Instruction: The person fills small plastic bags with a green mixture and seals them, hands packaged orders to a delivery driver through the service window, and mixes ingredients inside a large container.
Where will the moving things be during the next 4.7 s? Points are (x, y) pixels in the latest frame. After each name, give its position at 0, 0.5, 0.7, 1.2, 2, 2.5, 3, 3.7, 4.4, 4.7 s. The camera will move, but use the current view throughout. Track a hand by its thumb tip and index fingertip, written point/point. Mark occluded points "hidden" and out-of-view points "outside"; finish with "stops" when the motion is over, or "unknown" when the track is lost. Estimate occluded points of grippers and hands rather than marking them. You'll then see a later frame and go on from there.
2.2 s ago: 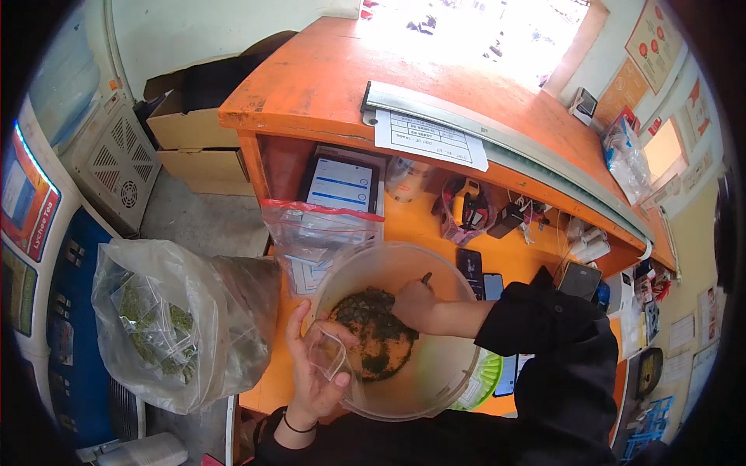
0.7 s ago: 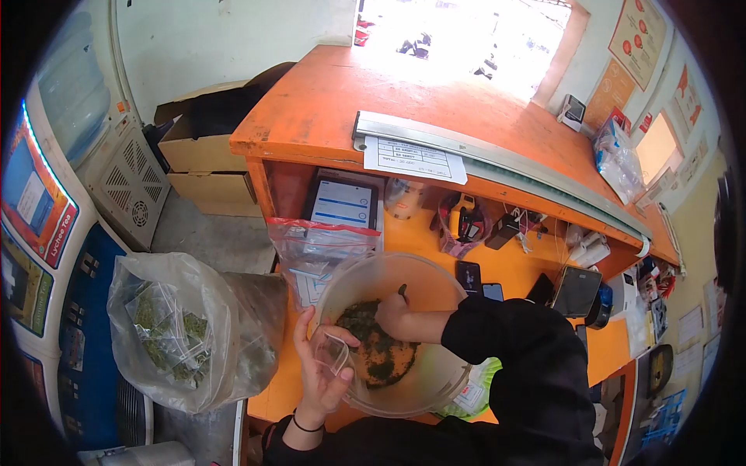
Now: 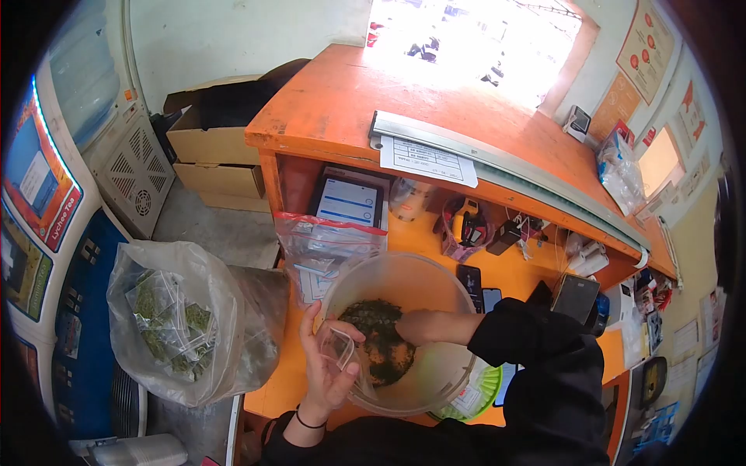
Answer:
black long-handled spoon: hidden hidden hidden hidden (420, 310) (430, 328) hidden hidden hidden (381, 379)
right hand: (412, 340)/(411, 338) (398, 338)/(400, 333) (405, 348)/(406, 343) (410, 341)/(411, 339) (407, 335)/(406, 331) (420, 343)/(414, 336) (404, 371)/(404, 368) (389, 374)/(390, 370) (417, 377)/(420, 375) (401, 388)/(404, 387)

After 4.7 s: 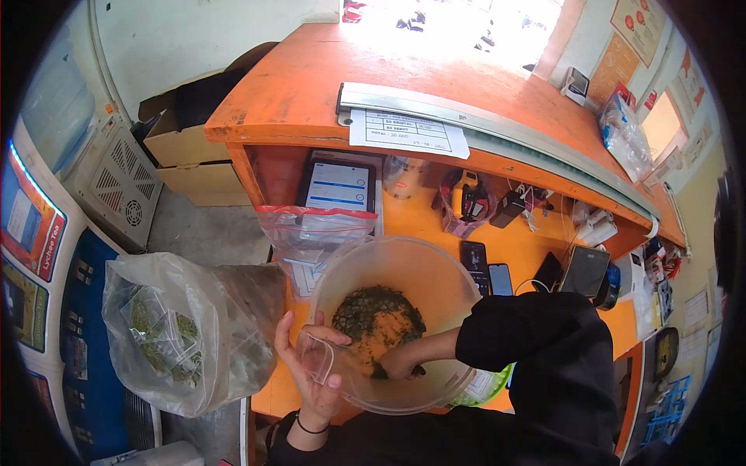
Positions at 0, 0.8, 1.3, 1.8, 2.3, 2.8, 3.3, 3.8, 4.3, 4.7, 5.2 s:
black long-handled spoon: (386, 370) (361, 336) (358, 326) (382, 348) (449, 340) (434, 354) (403, 334) (414, 310) (365, 333) (405, 302) (417, 308)
small clear zip bag: (317, 359) (329, 379) (293, 414) (260, 434) (372, 359) (368, 365) (384, 372) (401, 374) (362, 401) (306, 380) (306, 355)
left hand: (339, 377)/(284, 309) (294, 391)/(257, 320) (254, 415)/(245, 359) (289, 443)/(233, 383) (401, 372)/(383, 323) (403, 368)/(367, 304) (405, 365)/(358, 320) (397, 394)/(384, 349) (321, 403)/(371, 347) (256, 367)/(329, 327) (299, 369)/(311, 322)
right hand: (406, 380)/(410, 378) (347, 351)/(353, 351) (336, 333)/(342, 334) (396, 350)/(372, 344) (496, 344)/(465, 336) (491, 367)/(471, 349) (418, 384)/(421, 359) (427, 353)/(425, 350) (413, 353)/(399, 338) (407, 323)/(407, 314) (418, 326)/(415, 324)

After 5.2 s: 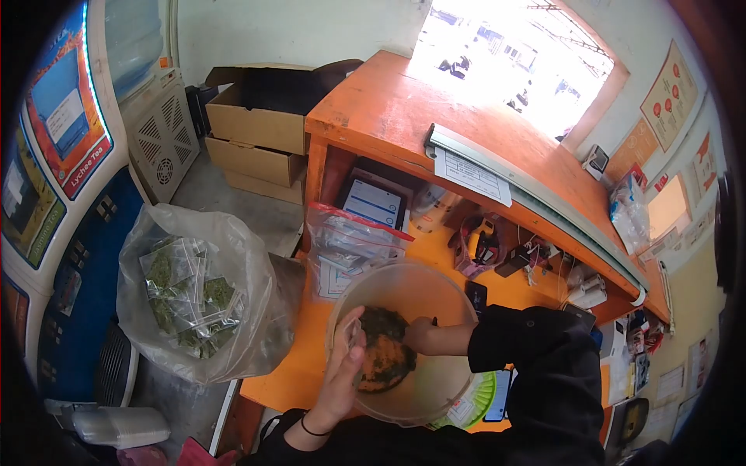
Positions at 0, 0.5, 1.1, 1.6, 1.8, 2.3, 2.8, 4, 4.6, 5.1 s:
black long-handled spoon: (424, 329) (396, 395) (442, 365) (376, 396) (388, 396) (463, 368) hidden (497, 350) (417, 373) (417, 373)
small clear zip bag: (354, 338) (355, 338) (378, 370) (370, 352) (371, 359) (391, 387) (375, 379) (428, 369) (412, 384) (435, 391)
left hand: (354, 346)/(359, 312) (363, 340)/(347, 304) (356, 380)/(372, 318) (358, 361)/(359, 312) (350, 363)/(356, 313) (395, 412)/(383, 338) (379, 393)/(356, 334) (453, 381)/(425, 338) (442, 380)/(396, 345) (432, 407)/(432, 386)
right hand: (422, 345)/(419, 343) (417, 396)/(412, 397) (465, 368)/(449, 363) (406, 409)/(404, 406) (407, 401)/(399, 399) (480, 376)/(466, 368) (374, 398)/(377, 396) (524, 364)/(508, 353) (449, 356)/(437, 332) (471, 371)/(459, 364)

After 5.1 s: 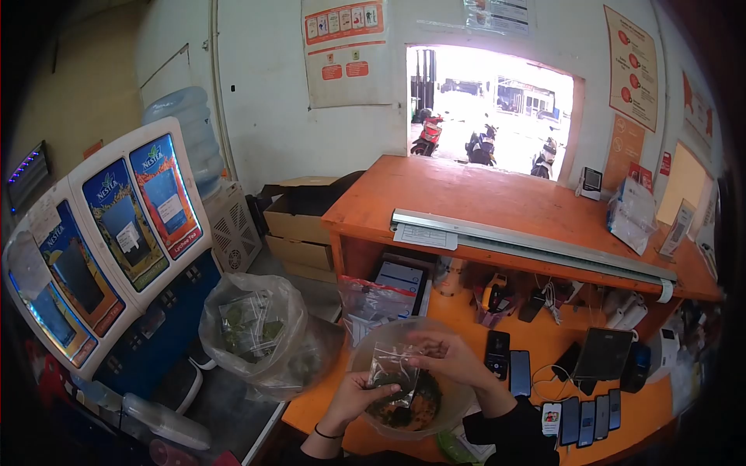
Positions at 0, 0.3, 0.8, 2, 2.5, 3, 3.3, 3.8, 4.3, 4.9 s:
large translucent plastic container: (411, 379) (411, 379) (411, 379) (411, 379) (411, 378) (377, 390) (384, 430) outside hidden hidden
black long-handled spoon: (410, 402) (410, 402) (410, 402) (410, 402) (410, 402) (401, 364) (379, 401) outside hidden hidden
small clear zip bag: (394, 375) (397, 386) (393, 413) (341, 361) hidden hidden hidden hidden hidden hidden
left hand: (396, 391)/(399, 378) (387, 377)/(393, 371) (380, 393)/(387, 386) (347, 369)/(336, 346) (362, 387)/(356, 357) (324, 395)/(326, 357) (334, 441)/(331, 399) outside unknown
right hand: (414, 357)/(408, 354) (412, 370)/(408, 369) (400, 395)/(402, 388) (479, 421)/(485, 417) (419, 383)/(417, 375) (376, 375)/(367, 364) (395, 404)/(394, 398) outside unknown

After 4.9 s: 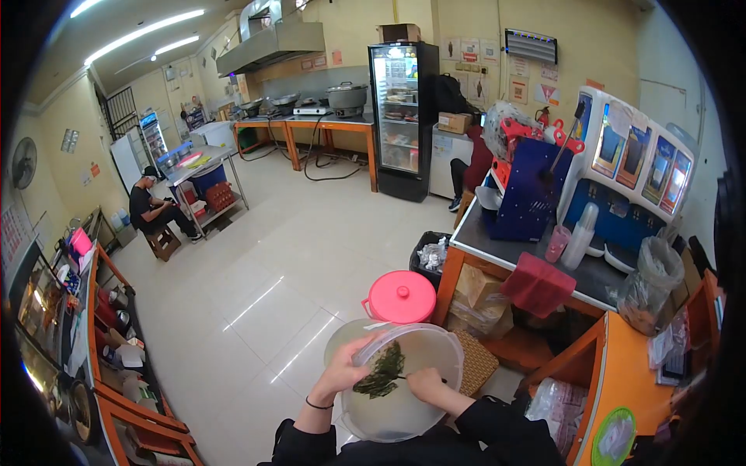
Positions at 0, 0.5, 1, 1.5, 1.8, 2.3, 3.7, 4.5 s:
large translucent plastic container: (397, 380) (389, 363) (402, 299) (357, 257) (334, 231) (341, 215) (356, 206) (352, 207)
black long-handled spoon: (399, 376) hidden hidden hidden hidden (350, 217) hidden (358, 208)
left hand: (368, 371)/(386, 335) (361, 352)/(377, 320) (377, 293)/(384, 266) (338, 251)/(347, 232) (318, 222)/(329, 208) (321, 209)/(328, 196) (343, 206)/(347, 192) (342, 206)/(346, 191)
right hand: (414, 381)/(414, 382) (382, 387)/(356, 374) (382, 348)/(363, 342) (349, 308)/(336, 305) (326, 271)/(319, 263) (359, 207)/(363, 204) (356, 258)/(347, 244) (338, 252)/(333, 249)

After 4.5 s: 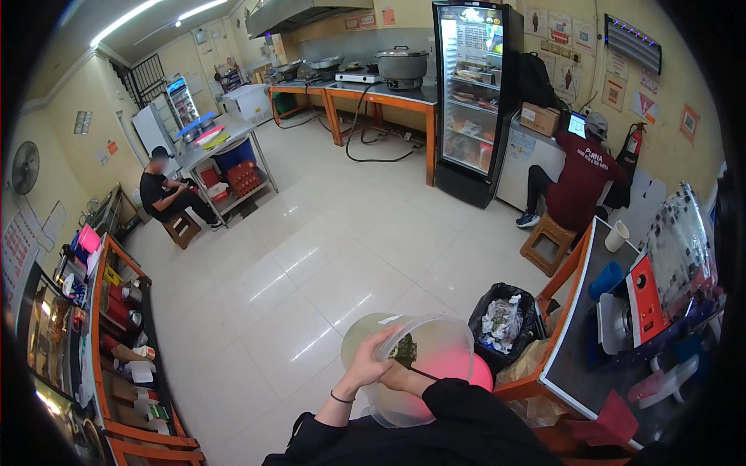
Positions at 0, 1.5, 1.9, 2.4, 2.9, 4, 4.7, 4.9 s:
large translucent plastic container: (409, 368) (411, 352) (417, 359) (413, 348) (409, 349) (394, 352) (415, 358) (417, 359)
black long-handled spoon: (420, 373) (424, 352) (417, 356) (407, 363) (400, 362) (399, 374) (412, 371) (409, 371)
left hand: (390, 362)/(402, 327) (375, 357)/(373, 329) (385, 363)/(385, 332) (375, 370)/(371, 335) (376, 372)/(371, 338) (363, 365)/(353, 337) (389, 375)/(387, 343) (392, 378)/(393, 346)
right hand: (376, 374)/(367, 368) (487, 320)/(490, 316) (414, 368)/(417, 367) (407, 327)/(410, 325) (407, 319)/(407, 319) (504, 316)/(502, 322) (398, 354)/(391, 351) (393, 358)/(388, 357)

